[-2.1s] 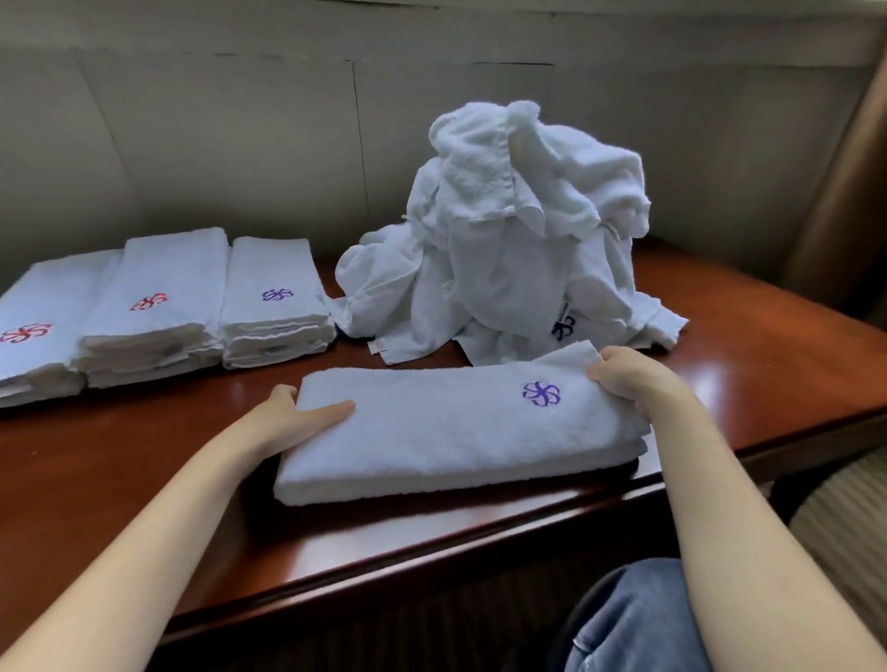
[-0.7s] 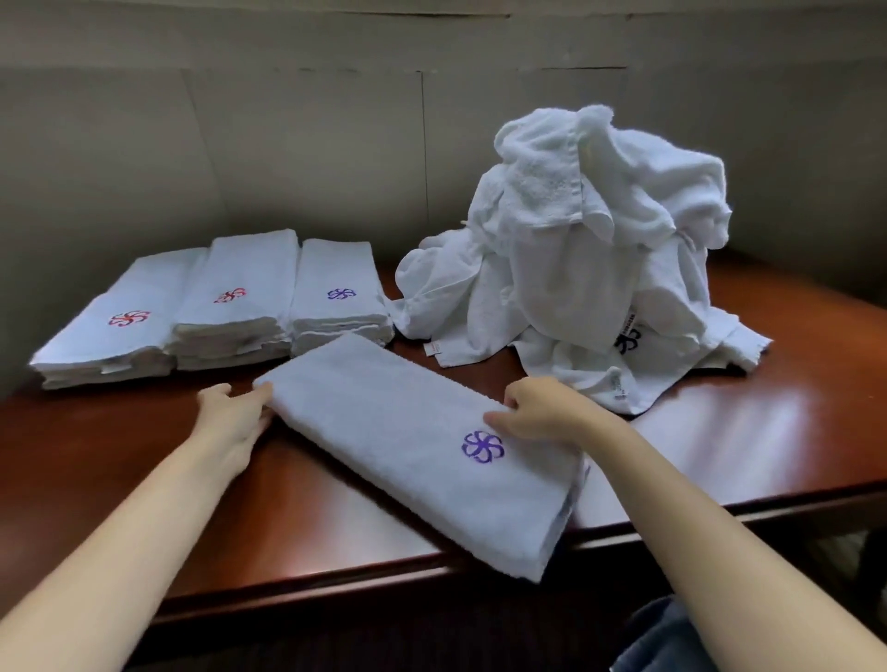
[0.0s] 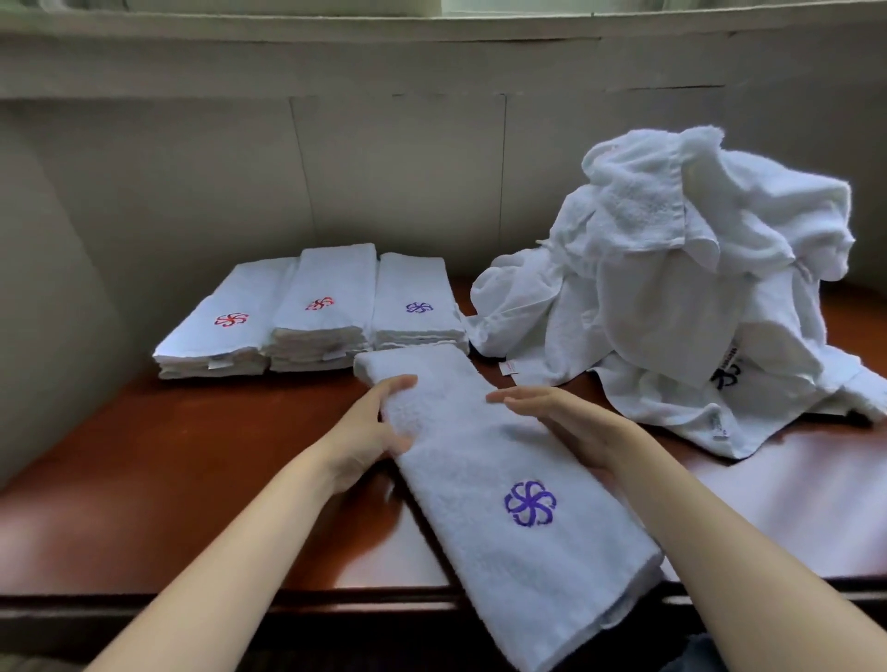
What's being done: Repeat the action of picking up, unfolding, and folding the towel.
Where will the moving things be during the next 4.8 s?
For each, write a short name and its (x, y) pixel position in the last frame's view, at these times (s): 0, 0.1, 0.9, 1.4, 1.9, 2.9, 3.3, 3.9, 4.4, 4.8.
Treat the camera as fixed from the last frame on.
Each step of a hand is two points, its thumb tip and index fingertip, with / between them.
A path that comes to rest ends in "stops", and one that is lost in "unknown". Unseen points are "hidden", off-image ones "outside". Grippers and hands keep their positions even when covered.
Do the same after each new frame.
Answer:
white towel with purple flower logo: (492, 471) (489, 467) (418, 284) (415, 287) (413, 278) stops
white towel with red flower logo: (700, 194) (700, 194) (700, 194) (700, 194) (700, 194) (663, 227) (622, 260) (611, 337) (569, 380) (472, 442)
left hand: (401, 452)/(420, 385) (399, 453)/(424, 378) (398, 293)/(386, 294) (393, 274)/(379, 257) (389, 296)/(371, 289) (640, 224)/(622, 199) (684, 297)/(722, 281) (472, 414)/(451, 381) (327, 450)/(360, 362) (210, 424)/(210, 409)
right hand: (501, 413)/(482, 400) (499, 416)/(478, 400) (435, 272)/(433, 283) (423, 271)/(429, 254) (436, 301)/(442, 313) (689, 249)/(695, 239) (686, 195)/(667, 208) (440, 472)/(432, 453) (540, 398)/(525, 393) (449, 486)/(450, 485)

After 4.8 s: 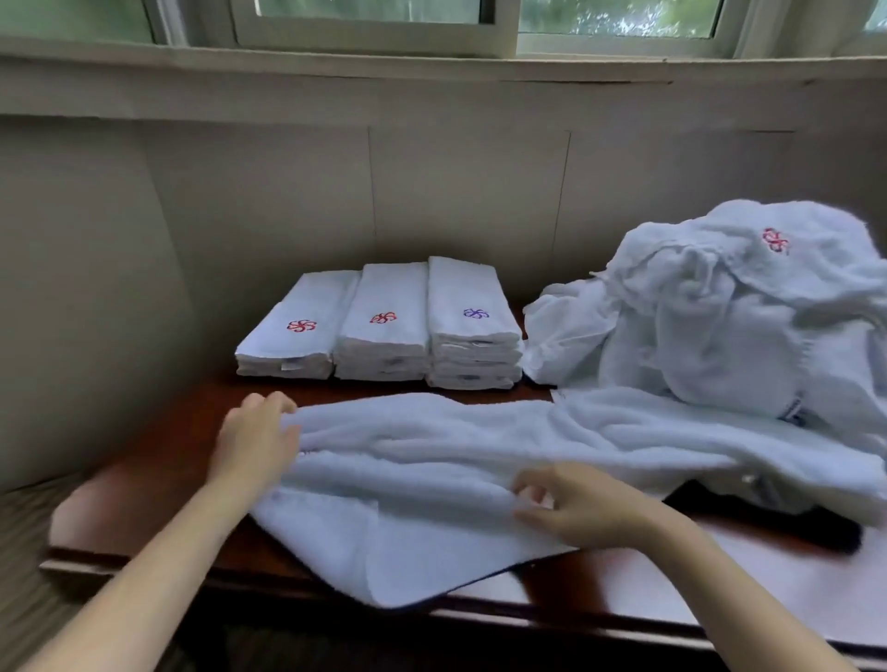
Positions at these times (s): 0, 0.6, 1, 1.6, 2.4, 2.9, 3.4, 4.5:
white towel with red flower logo: (513, 464) (407, 478) (379, 475) (443, 539) (431, 523) (424, 514) (424, 512) (449, 510)
left hand: (289, 422)/(288, 408) (298, 476)/(315, 430) (428, 487)/(437, 459) (375, 448)/(385, 436) (278, 433)/(276, 418) (164, 456)/(144, 449) (497, 479)/(491, 455) (298, 420)/(307, 412)
right hand: (508, 506)/(508, 504) (578, 451)/(567, 447) (599, 447)/(597, 436) (564, 460)/(574, 450) (498, 444)/(514, 463) (534, 452)/(528, 433) (682, 469)/(691, 477) (580, 413)/(580, 413)

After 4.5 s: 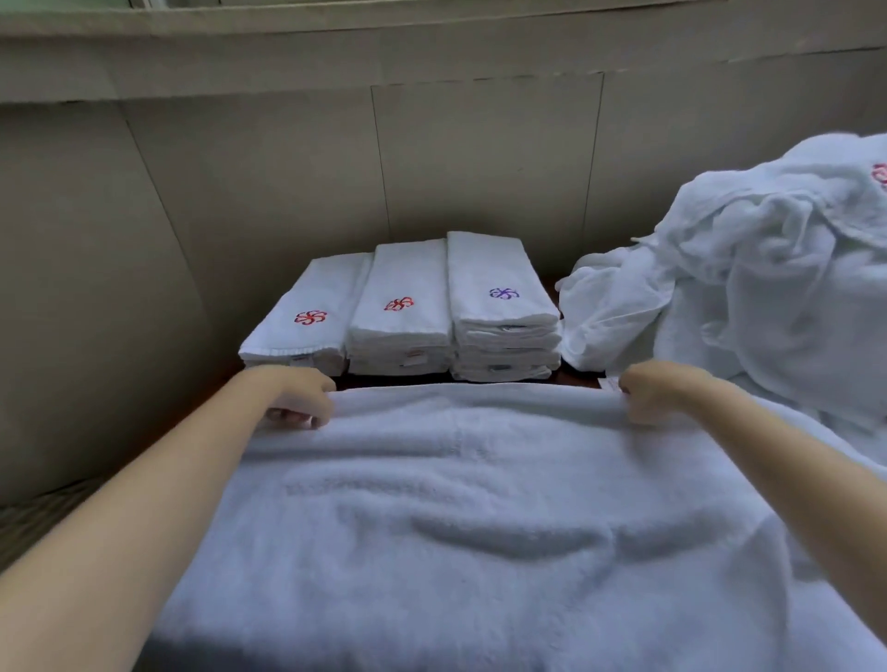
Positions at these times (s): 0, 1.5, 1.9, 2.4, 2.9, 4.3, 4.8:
white towel with red flower logo: (485, 520) (470, 508) (454, 503) (438, 508) (473, 513) (525, 529) (532, 526)
left hand: (310, 426)/(320, 416) (134, 445)/(123, 469) (194, 399)/(174, 427) (128, 439)/(127, 437) (295, 441)/(274, 421) (631, 487)/(622, 448) (533, 448)/(514, 410)
right hand: (634, 404)/(633, 404) (520, 446)/(513, 422) (288, 438)/(293, 424) (298, 431)/(304, 398) (496, 442)/(491, 410) (808, 430)/(856, 459) (886, 416)/outside

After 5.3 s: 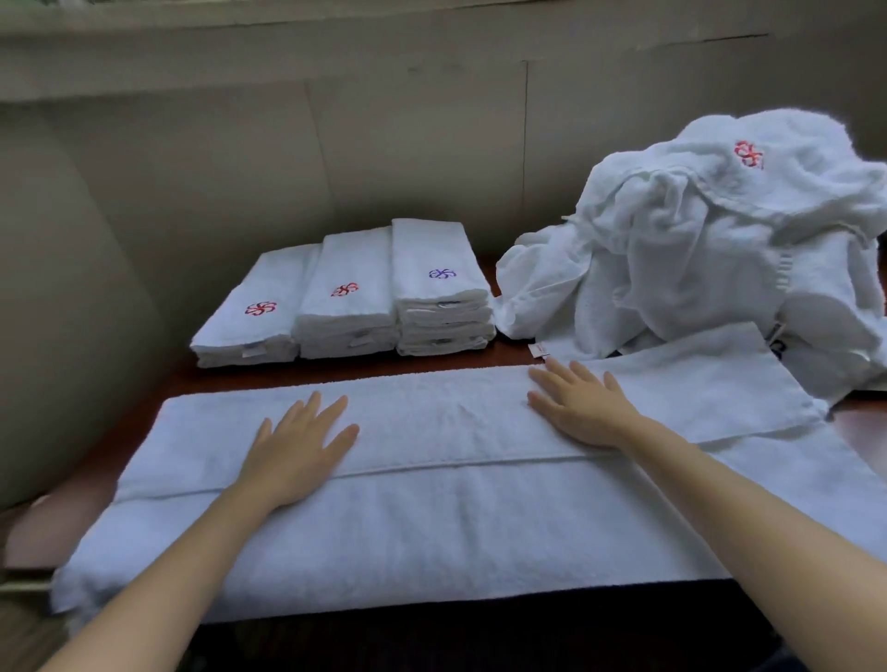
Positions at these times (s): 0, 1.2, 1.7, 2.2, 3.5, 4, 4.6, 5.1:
white towel with red flower logo: (457, 485) (453, 425) (446, 411) (439, 412) (443, 416) (461, 419) (445, 441) (445, 426)
left hand: (353, 427)/(346, 394) (74, 482)/(102, 478) (141, 411)/(144, 444) (127, 421)/(125, 442) (138, 436)/(120, 446) (364, 405)/(340, 383) (483, 406)/(462, 378) (460, 388)/(440, 357)
right hand: (530, 392)/(530, 370) (502, 407)/(498, 408) (462, 365)/(484, 380) (455, 370)/(494, 388) (450, 369)/(478, 377) (519, 377)/(533, 375) (734, 452)/(692, 450) (794, 402)/(783, 411)

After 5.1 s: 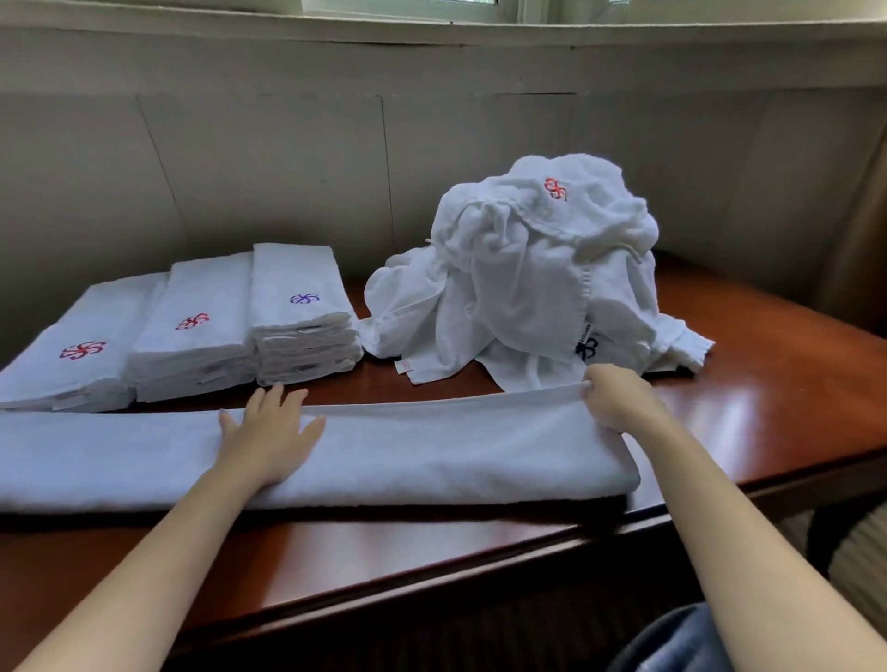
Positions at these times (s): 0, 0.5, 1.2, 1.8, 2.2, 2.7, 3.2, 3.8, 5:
white towel with red flower logo: (305, 454) (308, 458) (357, 460) (338, 459) (365, 463) (472, 429) (446, 436) (404, 447) (374, 494)
left hand: (321, 413)/(301, 383) (414, 455)/(396, 412) (99, 458)/(54, 450) (18, 405)/outside (253, 445)/(276, 438) (283, 401)/(261, 393) (303, 440)/(282, 402) (317, 380)/(318, 351) (213, 418)/(158, 425)
right hand: (597, 388)/(591, 396) (433, 443)/(441, 410) (224, 480)/(236, 433) (234, 426)/(222, 424) (322, 412)/(332, 419) (551, 376)/(553, 372) (566, 393)/(561, 390) (466, 398)/(472, 356) (398, 462)/(412, 423)

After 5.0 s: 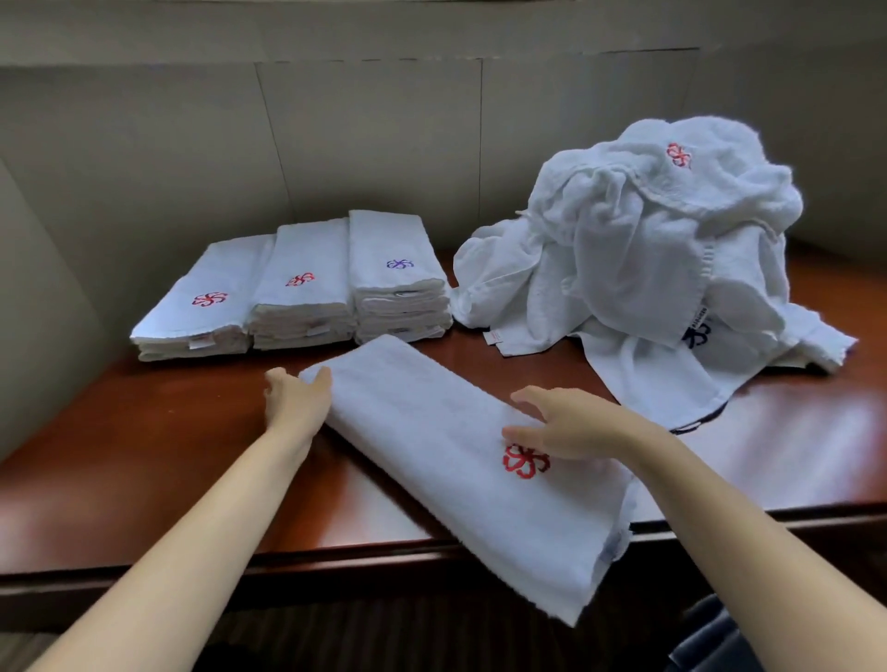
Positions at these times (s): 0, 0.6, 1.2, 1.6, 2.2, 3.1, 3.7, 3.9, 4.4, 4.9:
white towel with red flower logo: (464, 457) (432, 460) (380, 418) (238, 297) (264, 307) (253, 286) (218, 279) stops
white towel with red flower logo: (689, 170) (689, 170) (689, 170) (689, 170) (689, 170) (689, 170) (689, 170) (686, 169) (677, 147) (610, 220)
left hand: (323, 369)/(276, 371) (366, 395)/(364, 350) (287, 376)/(292, 282) (124, 182)/(92, 127) (190, 274)/(181, 254) (177, 296)/(171, 277) (448, 280)/(453, 267) (555, 255)/(557, 242) (618, 149)/(652, 187) (498, 284)/(518, 276)
right hand: (497, 429)/(507, 394) (446, 401)/(423, 369) (381, 389)/(363, 301) (216, 226)/(209, 169) (251, 244)/(247, 234) (223, 319)/(218, 300) (636, 235)/(625, 223) (713, 206)/(717, 180) (690, 171)/(688, 180) (569, 276)/(568, 289)

